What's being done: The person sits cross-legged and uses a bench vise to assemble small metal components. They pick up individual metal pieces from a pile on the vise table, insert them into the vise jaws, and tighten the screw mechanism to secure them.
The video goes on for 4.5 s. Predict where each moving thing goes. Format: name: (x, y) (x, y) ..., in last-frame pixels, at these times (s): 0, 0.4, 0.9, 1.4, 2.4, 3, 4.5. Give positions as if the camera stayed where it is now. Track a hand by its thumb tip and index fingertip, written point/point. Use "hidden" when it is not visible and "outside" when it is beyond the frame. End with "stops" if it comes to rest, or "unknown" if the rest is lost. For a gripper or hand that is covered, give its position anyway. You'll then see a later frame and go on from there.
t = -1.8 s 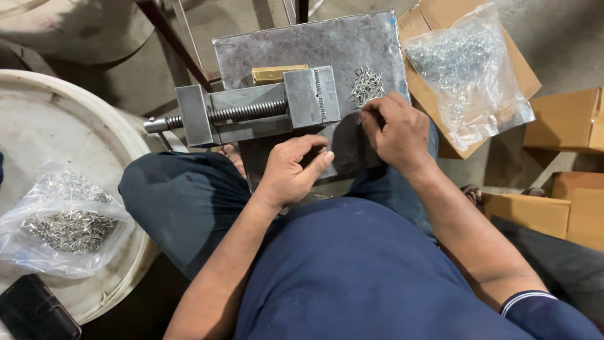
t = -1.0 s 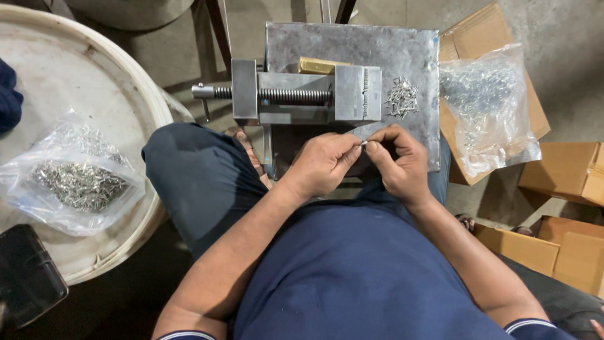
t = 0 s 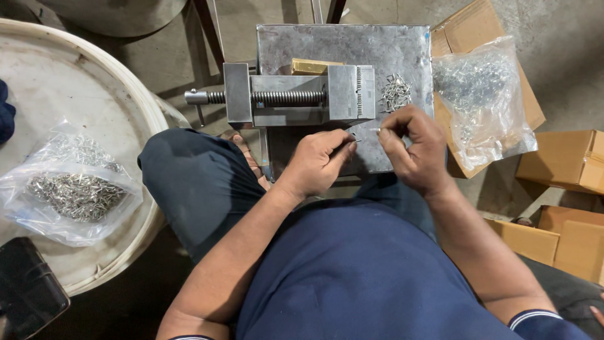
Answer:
steel bench vise: (294, 96) (294, 96) (294, 96) (294, 96) (294, 96) (294, 96) (275, 101)
small metal pin: (376, 129) (364, 117) (361, 115) hidden hidden hidden hidden
small metal pin: hidden hidden hidden (355, 140) (360, 120) (360, 117) hidden
left hand: (355, 147)/(353, 145) (353, 145)/(352, 149) (354, 145)/(352, 149) (352, 146)/(353, 147) (343, 135)/(339, 139) (342, 136)/(339, 139) (153, 36)/(143, 27)
right hand: (385, 131)/(387, 130) (372, 116)/(379, 113) (368, 116)/(373, 112) (369, 139)/(373, 129) (360, 123)/(368, 119) (357, 122)/(377, 108) (331, 129)/(345, 49)

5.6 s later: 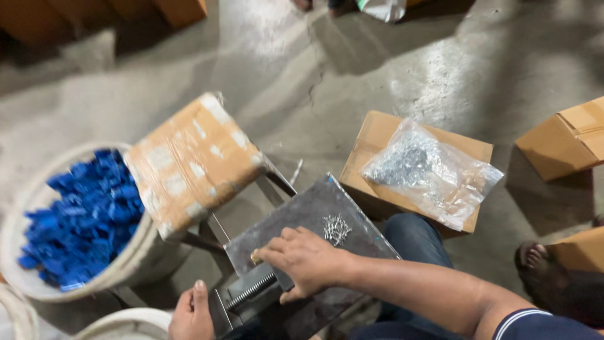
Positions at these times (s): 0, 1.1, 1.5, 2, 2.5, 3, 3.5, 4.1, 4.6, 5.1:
steel bench vise: (253, 289) (258, 291) (260, 284) (264, 277) stops
brass bar: (259, 255) (259, 255) (267, 236) (278, 213) (267, 254) (265, 256) (271, 263) (273, 267) (277, 278) (283, 288)
left hand: (200, 277)/(198, 284) (277, 287)/(243, 272) (314, 279)/(264, 248) (319, 280)/(277, 240) (310, 279)/(285, 242) (312, 281)/(285, 242) (311, 280)/(284, 244) (309, 279)/(283, 247) (305, 277)/(281, 249) (304, 278)/(282, 247)
right hand: (286, 305)/(255, 254) (271, 240)/(259, 222) (262, 260)/(249, 251) (275, 212)/(256, 198) (284, 194)/(301, 214) (277, 207)/(294, 222) (280, 222)/(297, 233) (282, 222)/(298, 235) (290, 237)/(307, 248) (295, 250)/(312, 259)

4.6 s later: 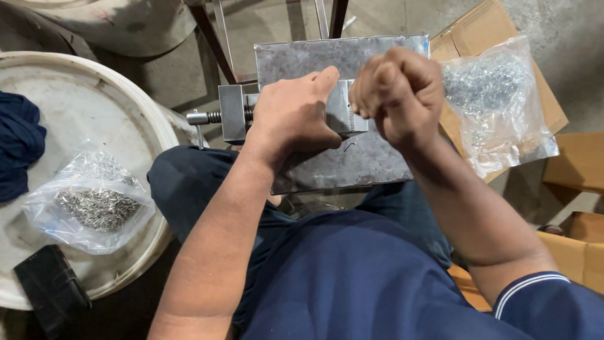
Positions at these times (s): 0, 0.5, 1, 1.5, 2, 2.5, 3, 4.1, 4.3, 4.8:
brass bar: (359, 108) (362, 124) (359, 128) (359, 113) (357, 96) (347, 29) (348, 67) (347, 64) (344, 73) (322, 80)
left hand: (334, 135)/(325, 90) (332, 136)/(326, 88) (333, 136)/(323, 88) (334, 136)/(325, 85) (338, 136)/(327, 88) (348, 138)/(335, 74) (154, 69)/(136, 62) (207, 83)/(212, 82) (206, 78)/(210, 75) (175, 76)/(189, 75)
right hand: (381, 72)/(378, 101) (381, 92)/(377, 117) (386, 109)/(380, 131) (385, 84)/(380, 111) (385, 64)/(376, 90) (332, 44)/(340, 34) (338, 93)/(350, 75) (347, 87)/(335, 73) (343, 95)/(324, 77) (359, 52)/(356, 35)

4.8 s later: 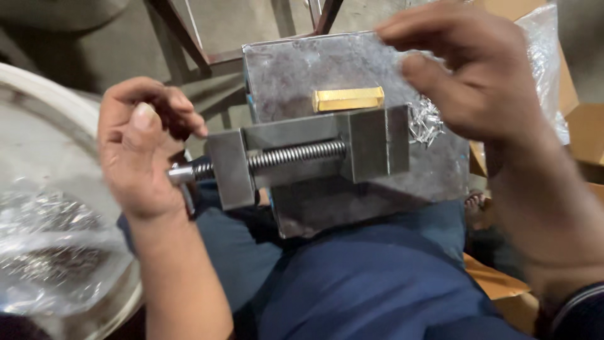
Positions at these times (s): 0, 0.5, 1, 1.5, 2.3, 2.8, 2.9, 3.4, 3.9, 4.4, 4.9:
steel bench vise: (304, 153) (304, 153) (294, 149) (297, 153) (285, 126) (286, 126) (286, 126) (289, 126) (293, 123) (299, 122) (305, 128)
small bunch of metal pins: (388, 140) (388, 140) (388, 140) (388, 140) (388, 140) (388, 140) (388, 140) (388, 140) (388, 140) (378, 165) (369, 187)
left hand: (139, 112)/(159, 100) (65, 123)/(114, 70) outside/(97, 75) (102, 72)/(108, 58) (128, 129)/(155, 124) (154, 139)/(162, 135) (153, 137)/(159, 132) (159, 135)/(163, 131) (159, 175)/(145, 170) (327, 127)/(378, 146) (316, 121)/(386, 138)
right hand: (405, 70)/(399, 43) (375, 217)/(422, 113) (302, 162)/(291, 98) (297, 178)/(288, 100) (398, 169)/(415, 138) (378, 173)/(394, 146) (366, 172)/(391, 145) (388, 139)/(402, 127) (391, 140)/(414, 103) (372, 163)/(384, 77) (371, 188)/(394, 118)

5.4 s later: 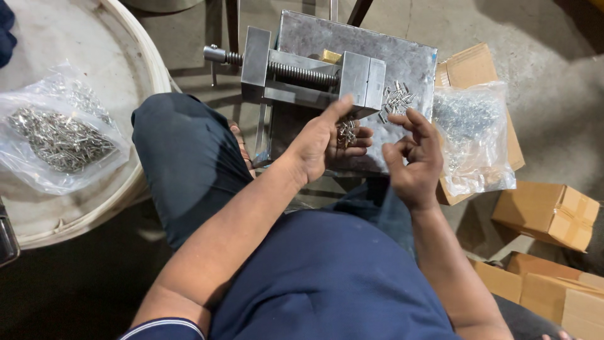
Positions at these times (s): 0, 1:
small bunch of metal pins: (347, 132) (340, 145)
left hand: (344, 99)/(363, 119) (342, 123)/(348, 134)
right hand: (385, 146)/(410, 109) (383, 143)/(391, 123)

